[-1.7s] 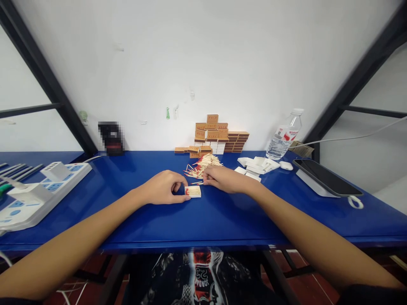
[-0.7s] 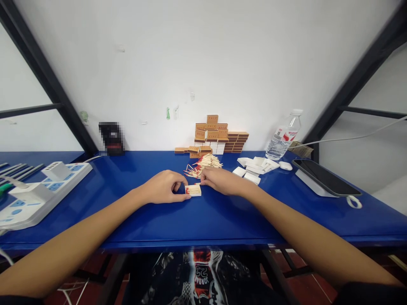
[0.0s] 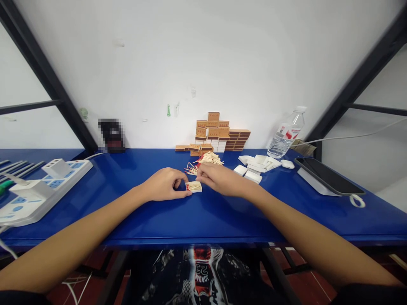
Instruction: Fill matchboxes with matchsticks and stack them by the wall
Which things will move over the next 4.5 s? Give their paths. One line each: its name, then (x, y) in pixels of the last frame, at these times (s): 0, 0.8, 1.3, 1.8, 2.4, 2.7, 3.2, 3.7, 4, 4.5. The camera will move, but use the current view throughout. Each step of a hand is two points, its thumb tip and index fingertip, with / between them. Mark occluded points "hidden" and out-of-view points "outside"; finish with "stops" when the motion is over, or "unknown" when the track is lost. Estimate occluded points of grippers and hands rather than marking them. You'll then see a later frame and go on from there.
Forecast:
red-tipped matchstick: hidden hidden (202, 173) (210, 164) (198, 182) (195, 184) hidden hidden hidden hidden
right hand: (199, 178)/(201, 180) (199, 175)/(202, 174) (205, 176)/(207, 177) (213, 171)/(213, 172) (201, 183)/(201, 184) (198, 184)/(199, 185) (197, 183)/(199, 184) (194, 185)/(194, 186) (193, 186)/(195, 187) (198, 184)/(199, 185)

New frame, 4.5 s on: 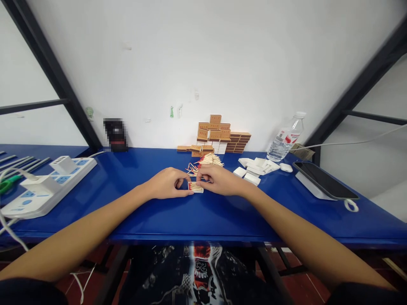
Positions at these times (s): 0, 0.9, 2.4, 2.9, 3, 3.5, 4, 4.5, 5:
white matchbox tray filled with matches: (196, 187) (196, 185) (195, 180) (195, 182) (195, 183) (193, 175) (187, 166) (191, 178) (192, 181)
brown matchbox sleeve: hidden hidden (241, 133) (241, 133) (241, 132) (241, 124) (201, 189) (194, 198) (194, 198)
left hand: (193, 193)/(190, 187) (194, 192)/(191, 185) (193, 189)/(190, 182) (193, 190)/(190, 183) (193, 190)/(190, 183) (192, 183)/(190, 176) (187, 172)/(183, 167) (190, 185)/(188, 179) (190, 188)/(184, 185)
right hand: (199, 184)/(200, 185) (207, 169)/(210, 173) (238, 140)/(240, 144) (244, 130)/(248, 134) (244, 131)/(249, 135) (247, 123)/(246, 132) (202, 183)/(213, 191) (209, 182)/(212, 179) (213, 182)/(214, 182)

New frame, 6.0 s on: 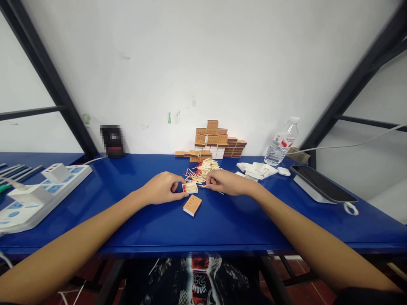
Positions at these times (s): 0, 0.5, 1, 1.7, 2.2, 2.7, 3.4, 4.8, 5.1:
white matchbox tray filled with matches: (190, 188) (193, 189) (192, 189) (192, 189) (192, 189) (194, 192) (194, 190) (188, 178) (186, 173)
brown matchbox sleeve: (193, 205) (193, 205) (193, 205) (193, 205) (193, 205) (193, 205) (193, 205) (196, 193) (202, 177)
red-tipped matchstick: (205, 186) (195, 186) (196, 185) (196, 187) (195, 187) (193, 188) hidden hidden hidden
left hand: (188, 195)/(182, 191) (192, 196)/(186, 193) (192, 196)/(188, 189) (191, 195)/(189, 188) (192, 195)/(188, 190) (192, 198)/(185, 195) (192, 196)/(191, 188) (185, 184)/(184, 178) (183, 178)/(184, 172)
right hand: (207, 186)/(211, 188) (197, 188)/(198, 188) (200, 187)/(203, 189) (201, 189)/(203, 190) (200, 188)/(201, 190) (193, 189)/(195, 190) (198, 183)/(199, 185) (198, 204)/(199, 190) (203, 185)/(205, 178)

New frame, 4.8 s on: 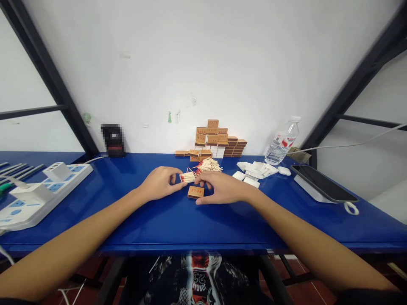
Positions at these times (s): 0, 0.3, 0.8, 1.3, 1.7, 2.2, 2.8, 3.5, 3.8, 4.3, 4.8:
brown matchbox sleeve: (196, 192) (202, 176) (203, 175) (202, 176) (201, 175) (190, 183) (184, 162) (179, 154) (181, 153) (181, 150) (181, 149)
left hand: (185, 183)/(184, 177) (183, 178)/(184, 171) (184, 179)/(187, 170) (183, 180)/(187, 172) (183, 180)/(187, 171) (192, 197)/(191, 180) (190, 169)/(186, 158) (182, 157)/(177, 149) (185, 160)/(181, 154) (186, 143)/(178, 146) (187, 153)/(181, 150)
right hand: (198, 203)/(199, 189) (203, 185)/(205, 177) (205, 182)/(203, 172) (203, 184)/(198, 171) (202, 183)/(196, 170) (192, 190)/(187, 176) (198, 173)/(198, 150) (208, 171)/(205, 171) (208, 171)/(206, 172) (209, 168)/(206, 170) (211, 167)/(209, 170)

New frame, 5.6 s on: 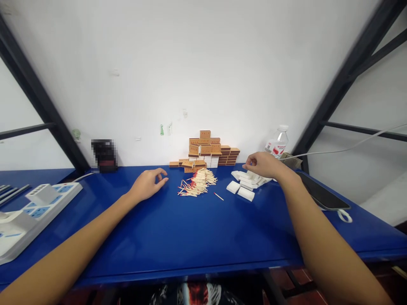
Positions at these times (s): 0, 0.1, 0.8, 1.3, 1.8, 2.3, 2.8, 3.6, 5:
brown matchbox sleeve: (225, 147) (225, 147) (228, 146) (184, 191) (166, 193) (165, 197) (169, 194) hidden hidden
empty white matchbox tray: (233, 187) (233, 187) (233, 187) (233, 187) (233, 187) (228, 200) (205, 206) (195, 208) (196, 209)
left hand: (167, 179)/(167, 177) (170, 181)/(170, 178) (172, 184)/(172, 184) (186, 197)/(184, 188) (166, 197)/(161, 195) (172, 190)/(167, 188) (188, 208)/(187, 193) (192, 216)/(191, 205) (192, 216)/(189, 208)
right hand: (243, 166)/(247, 168) (240, 169)/(245, 171) (230, 146)/(233, 151) (187, 194)/(192, 198) (232, 190)/(236, 182) (228, 189)/(231, 189) (204, 199)/(203, 201) (219, 198)/(221, 200) (197, 181)/(199, 181)

